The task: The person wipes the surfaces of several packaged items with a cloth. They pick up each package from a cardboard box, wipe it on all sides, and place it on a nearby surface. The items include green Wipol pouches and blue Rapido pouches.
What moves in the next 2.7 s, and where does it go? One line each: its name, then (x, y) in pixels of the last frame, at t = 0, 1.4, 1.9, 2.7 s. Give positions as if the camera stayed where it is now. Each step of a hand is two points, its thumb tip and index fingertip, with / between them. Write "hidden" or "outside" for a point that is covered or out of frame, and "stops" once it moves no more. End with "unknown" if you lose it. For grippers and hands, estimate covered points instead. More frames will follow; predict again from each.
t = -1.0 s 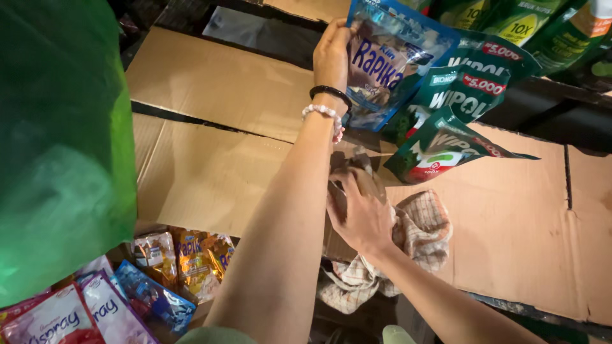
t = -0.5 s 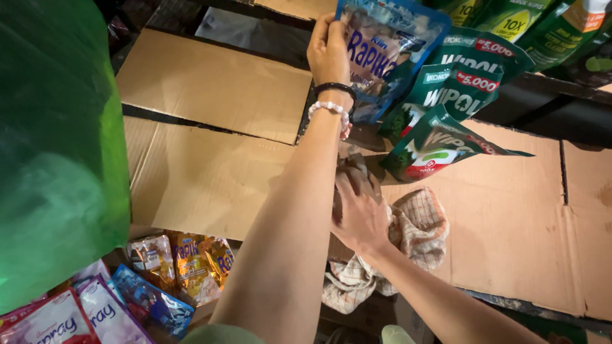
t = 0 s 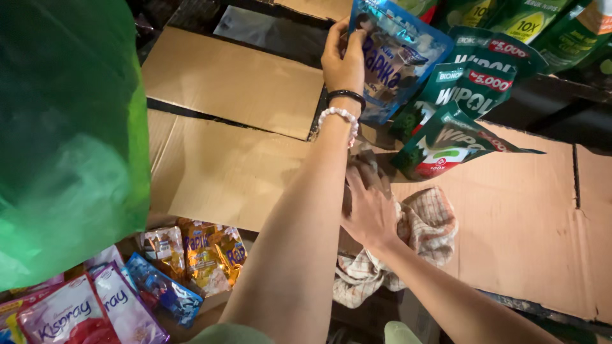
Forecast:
blue Rapika pouch: (394, 59) (378, 70) stops
left hand: (360, 31)/(357, 20) (298, 171)/(299, 158) (262, 230)/(266, 216) (203, 257)/(200, 245)
right hand: (329, 203)/(344, 167) (299, 224)/(298, 189) (296, 230)/(281, 212) (215, 267)/(199, 246)

